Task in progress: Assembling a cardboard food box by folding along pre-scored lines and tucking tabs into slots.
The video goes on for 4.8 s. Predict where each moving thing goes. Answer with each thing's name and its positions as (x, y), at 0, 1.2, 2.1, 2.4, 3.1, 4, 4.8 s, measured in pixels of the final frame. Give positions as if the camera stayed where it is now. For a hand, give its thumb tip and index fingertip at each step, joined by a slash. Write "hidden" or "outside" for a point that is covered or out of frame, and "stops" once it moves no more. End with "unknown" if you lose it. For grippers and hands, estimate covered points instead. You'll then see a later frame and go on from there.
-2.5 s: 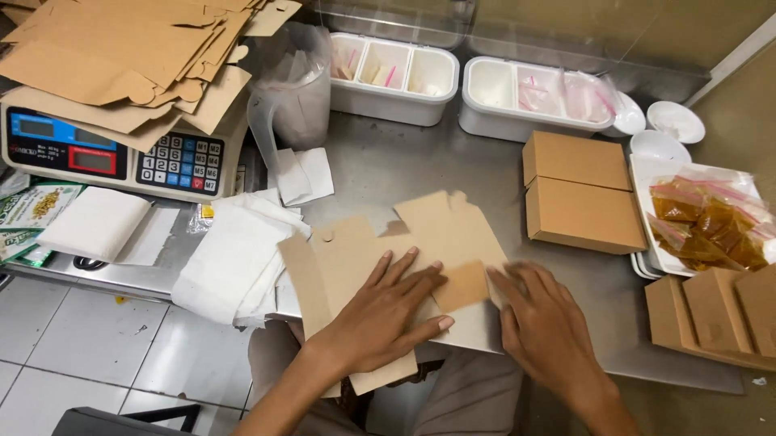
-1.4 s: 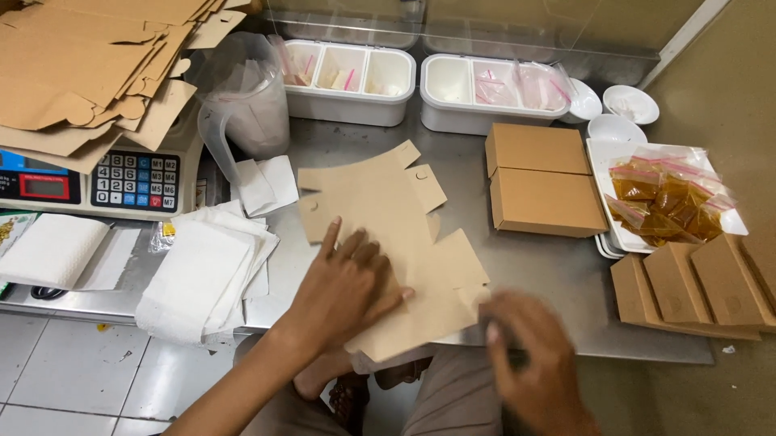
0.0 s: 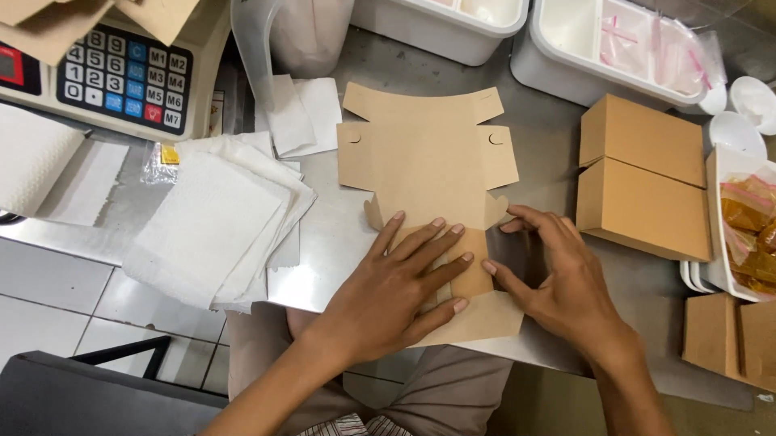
left hand: (464, 306)/(472, 258) (458, 324)/(473, 262) (462, 322)/(475, 261) (461, 324)/(476, 260) (463, 326)/(475, 261) (475, 327)/(485, 264) (473, 324)/(480, 263)
right hand: (490, 267)/(507, 210) (498, 287)/(510, 218) (487, 235)/(506, 205) (493, 266)/(505, 211) (490, 272)/(503, 214) (488, 242)/(504, 181) (487, 245)/(499, 184)

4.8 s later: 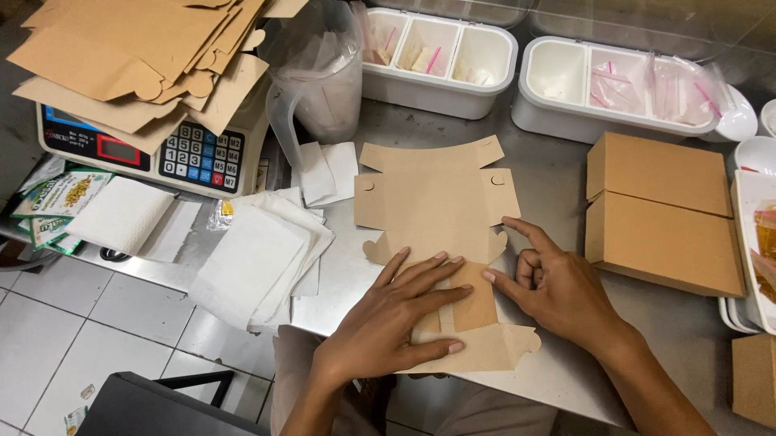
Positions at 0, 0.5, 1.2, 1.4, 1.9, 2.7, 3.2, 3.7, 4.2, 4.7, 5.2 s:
flat die-cut cardboard box blank: (436, 247) (436, 249) (444, 258) (455, 259) (469, 288) (441, 303) (426, 311) (407, 309) (411, 303) (408, 296) (409, 297)
left hand: (462, 348)/(473, 291) (449, 331)/(450, 253) (375, 310)/(403, 282) (400, 318)/(413, 286) (385, 351)/(369, 338) (385, 257)/(366, 218) (453, 318)/(453, 249) (442, 318)/(452, 271) (443, 313)/(452, 266) stops
right hand: (491, 277)/(501, 220) (518, 284)/(481, 245) (546, 290)/(533, 282) (578, 285)/(565, 266) (587, 285)/(582, 275) (519, 256)/(528, 239) (492, 281)/(481, 254) (469, 287)/(465, 235) (465, 291)/(457, 219) (468, 264)/(465, 209) (473, 252)/(468, 205)

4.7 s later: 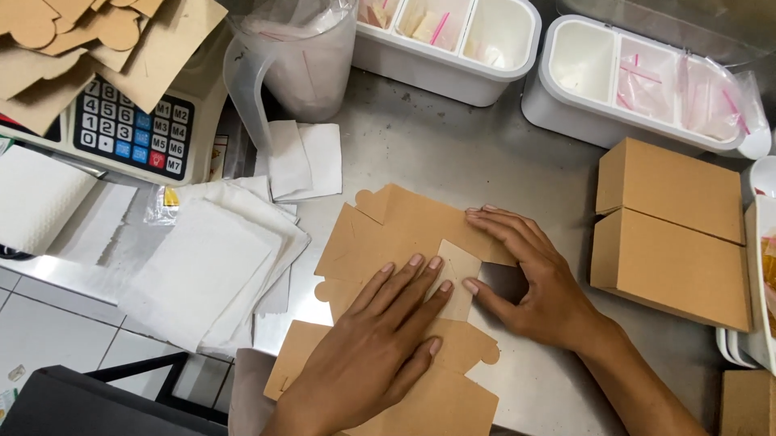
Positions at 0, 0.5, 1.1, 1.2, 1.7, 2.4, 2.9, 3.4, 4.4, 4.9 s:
flat die-cut cardboard box blank: (398, 320) (399, 321) (400, 321) (400, 320) (401, 331) (408, 329) (414, 321) (422, 327) (427, 327) (422, 348)
left hand: (441, 341)/(453, 284) (440, 341)/(453, 286) (442, 340)/(454, 287) (441, 341)/(453, 286) (438, 349)/(450, 290) (395, 300)/(352, 237) (399, 272)/(345, 218) (382, 256)/(355, 234) (373, 245)/(345, 224) (387, 287)/(401, 250)
right hand: (467, 282)/(469, 219) (473, 268)/(471, 214) (469, 283)/(475, 211) (474, 274)/(475, 212) (468, 302)/(471, 219) (483, 263)/(467, 219) (440, 242)/(408, 205) (447, 246)/(410, 217) (447, 247)/(404, 223) (447, 244)/(413, 211)

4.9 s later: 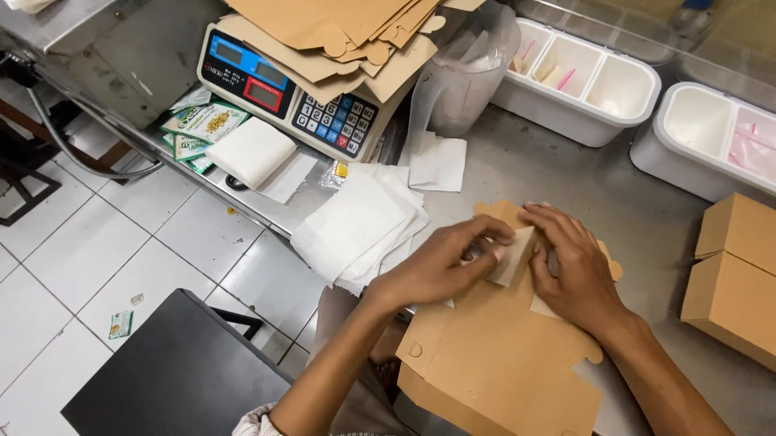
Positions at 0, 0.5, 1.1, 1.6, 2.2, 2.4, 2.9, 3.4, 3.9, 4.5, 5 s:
flat die-cut cardboard box blank: (509, 322) (525, 335) (526, 338) (525, 339) (525, 337) (525, 336) (526, 338) (528, 336) (525, 337) (524, 321) (662, 252)
left hand: (501, 254)/(512, 233) (497, 275)/(519, 260) (493, 273)/(512, 234) (484, 301)/(514, 239) (495, 250)/(507, 225) (495, 258)/(508, 226) (486, 294)/(512, 234) (498, 256)/(510, 228) (496, 301)/(510, 231) (487, 255)/(496, 243) (522, 253)/(553, 258)
right hand: (543, 249)/(518, 215) (522, 258)/(515, 216) (521, 259)/(518, 214) (520, 259)/(517, 214) (519, 257)/(517, 213) (519, 257)/(517, 213) (519, 258)/(518, 214) (520, 256)/(518, 212) (526, 255)/(532, 214) (629, 291)/(635, 316) (742, 226)/(751, 218)

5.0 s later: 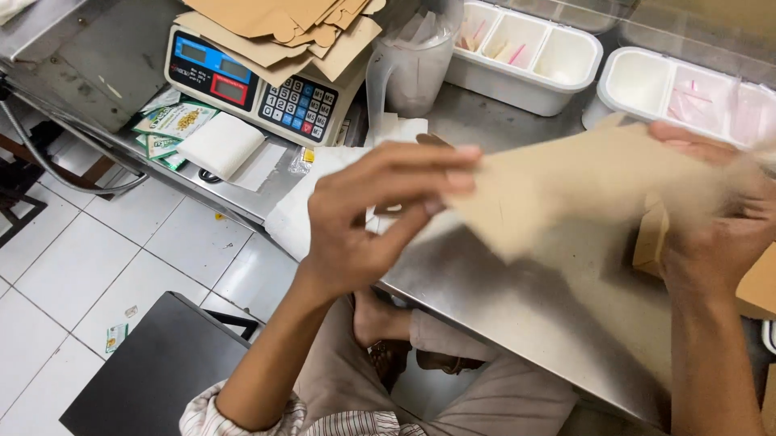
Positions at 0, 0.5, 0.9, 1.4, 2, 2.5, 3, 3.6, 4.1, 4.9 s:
flat die-cut cardboard box blank: (582, 188) (466, 246) (467, 244) (486, 267) (485, 259) (483, 257) (480, 243) stops
left hand: (450, 194)/(465, 188) (449, 305)/(446, 302) (493, 334)/(498, 287) (494, 324)/(539, 301) (516, 331)/(540, 288) (492, 319)/(538, 307) (513, 299)/(537, 281) (509, 296)/(538, 282) (514, 296)/(540, 271) (514, 295)/(539, 269)
right hand: (664, 165)/(670, 156) (565, 210)/(550, 179) (606, 326)/(608, 303) (565, 434)/(539, 401) (532, 392)/(553, 354) (514, 363)/(535, 330) (541, 321)/(539, 290) (570, 265)/(582, 267) (544, 297)/(580, 260) (529, 307)/(580, 228)

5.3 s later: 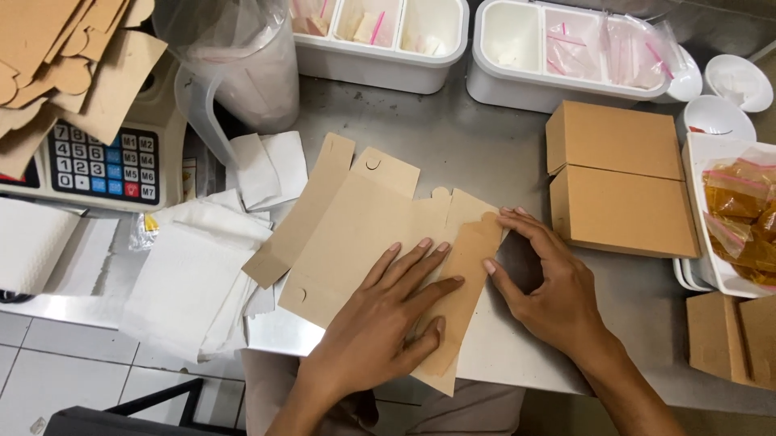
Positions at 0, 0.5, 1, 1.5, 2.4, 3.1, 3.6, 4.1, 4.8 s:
flat die-cut cardboard box blank: (395, 259) (399, 262) (400, 265) (402, 270) (401, 266) (400, 262) (400, 262) (401, 263) (396, 289)
left hand: (444, 320)/(463, 279) (448, 322)/(466, 281) (451, 326)/(469, 285) (454, 332)/(472, 288) (450, 326)/(467, 283) (449, 322)/(468, 281) (449, 324)/(467, 281) (451, 324)/(467, 276) (444, 376)/(437, 277)
right hand: (488, 266)/(499, 219) (500, 256)/(499, 225) (473, 302)/(477, 233) (458, 331)/(461, 249) (469, 306)/(475, 236) (500, 255)/(490, 222) (474, 295)/(486, 219) (462, 333)/(481, 223) (522, 333)/(514, 326)

